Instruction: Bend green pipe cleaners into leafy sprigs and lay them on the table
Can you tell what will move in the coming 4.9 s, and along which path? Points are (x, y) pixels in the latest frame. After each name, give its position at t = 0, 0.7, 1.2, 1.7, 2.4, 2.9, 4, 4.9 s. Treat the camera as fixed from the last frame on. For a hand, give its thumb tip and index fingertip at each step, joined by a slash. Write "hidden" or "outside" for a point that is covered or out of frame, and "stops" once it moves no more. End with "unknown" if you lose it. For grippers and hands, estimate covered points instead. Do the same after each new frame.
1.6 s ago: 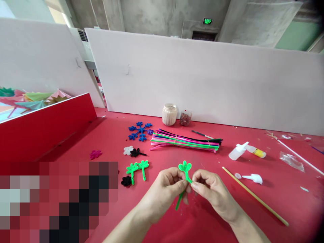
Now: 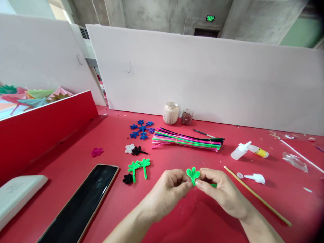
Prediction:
green pipe cleaner with looped leaves: (194, 180) (196, 185) (197, 186) (194, 186) (195, 192) (197, 191) (199, 191) (201, 195)
left hand: (192, 181)/(192, 191) (197, 188)/(194, 199) (195, 194)/(196, 206) (199, 195)/(196, 198) (203, 201)/(191, 206) (196, 184)/(194, 193) (198, 186)/(192, 194) (198, 195)/(199, 198)
right hand: (197, 181)/(198, 191) (198, 187)/(199, 193) (198, 190)/(199, 196) (197, 190)/(194, 194) (195, 192)/(195, 194) (197, 187)/(201, 192) (199, 186)/(204, 193) (201, 192)/(207, 198)

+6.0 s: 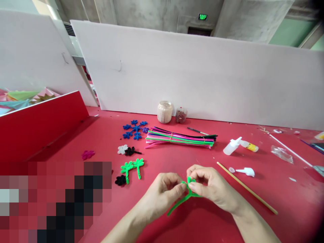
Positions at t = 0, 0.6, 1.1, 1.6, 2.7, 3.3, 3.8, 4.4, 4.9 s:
green pipe cleaner with looped leaves: (189, 189) (185, 187) (184, 186) (184, 185) (181, 185) (184, 191) (182, 193) (184, 184) (185, 182)
left hand: (189, 185)/(188, 195) (186, 177)/(184, 186) (187, 179)/(185, 188) (189, 186)/(187, 195) (186, 185)/(185, 186) (193, 190)/(191, 203) (195, 191)/(193, 202) (183, 181)/(184, 190) (185, 180)/(188, 196)
right hand: (189, 186)/(195, 191) (189, 183)/(191, 189) (188, 180)/(192, 187) (189, 178)/(193, 186) (189, 183)/(185, 184) (188, 181)/(187, 184) (185, 183)/(188, 190) (190, 179)/(193, 188) (190, 179)/(193, 186)

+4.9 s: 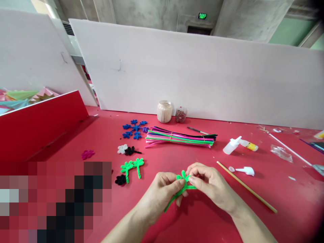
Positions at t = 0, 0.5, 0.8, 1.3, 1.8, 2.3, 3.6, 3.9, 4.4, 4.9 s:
green pipe cleaner with looped leaves: (185, 182) (185, 184) (185, 182) (184, 183) (183, 181) (178, 176) (186, 184) (186, 187) (183, 179) (181, 179)
left hand: (185, 180)/(188, 195) (186, 181)/(187, 197) (185, 180)/(187, 196) (185, 176)/(182, 191) (184, 177)/(184, 190) (180, 172)/(182, 182) (190, 188)/(186, 203) (192, 194)/(186, 207) (185, 181)/(183, 190) (186, 177)/(182, 186)
right hand: (190, 178)/(193, 186) (190, 180)/(194, 187) (189, 177)/(195, 186) (187, 176)/(193, 185) (190, 171)/(189, 181) (186, 179)/(185, 190) (190, 187)/(188, 187) (190, 190)/(188, 192) (189, 183)/(191, 192) (187, 188)/(189, 196)

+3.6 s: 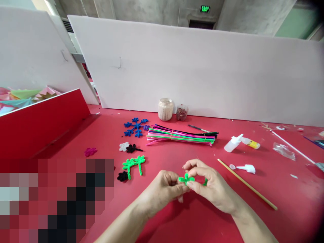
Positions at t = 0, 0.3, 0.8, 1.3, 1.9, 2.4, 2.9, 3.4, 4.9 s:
green pipe cleaner with looped leaves: (186, 181) (186, 184) (183, 176) (182, 176) (180, 174) (182, 176) (181, 177) (180, 176) (183, 174)
left hand: (190, 185)/(186, 199) (192, 191)/(186, 203) (185, 179)/(183, 187) (186, 174)/(183, 183) (186, 175)/(183, 184) (181, 176)/(182, 182) (187, 177)/(185, 186) (186, 175)/(184, 187) (184, 178)/(184, 184)
right hand: (190, 184)/(188, 184) (190, 187)/(188, 188) (189, 180)/(191, 188) (188, 184)/(189, 193) (188, 180)/(187, 188) (190, 183)/(194, 193) (187, 185)/(189, 196) (187, 184)/(193, 190) (194, 167)/(192, 178)

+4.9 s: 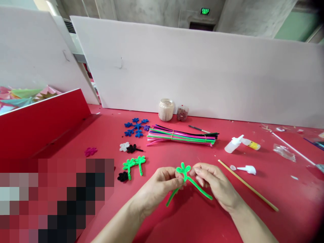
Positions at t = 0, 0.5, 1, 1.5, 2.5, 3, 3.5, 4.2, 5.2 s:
right hand: (195, 168)/(193, 179) (190, 177)/(191, 181) (190, 179)/(194, 185) (188, 183)/(188, 184) (188, 184)/(190, 193) (187, 181)/(193, 192) (185, 179)/(187, 187) (185, 177)/(187, 183) (186, 174)/(186, 182)

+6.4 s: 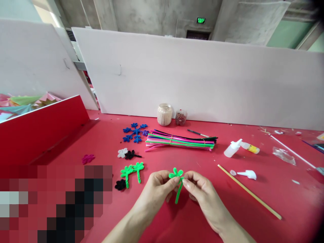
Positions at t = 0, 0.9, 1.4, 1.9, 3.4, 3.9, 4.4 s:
left hand: (181, 177)/(180, 187) (183, 178)/(181, 189) (184, 177)/(183, 188) (183, 180)/(184, 191) (184, 176)/(186, 190) (183, 178)/(184, 189) (184, 179)/(186, 184)

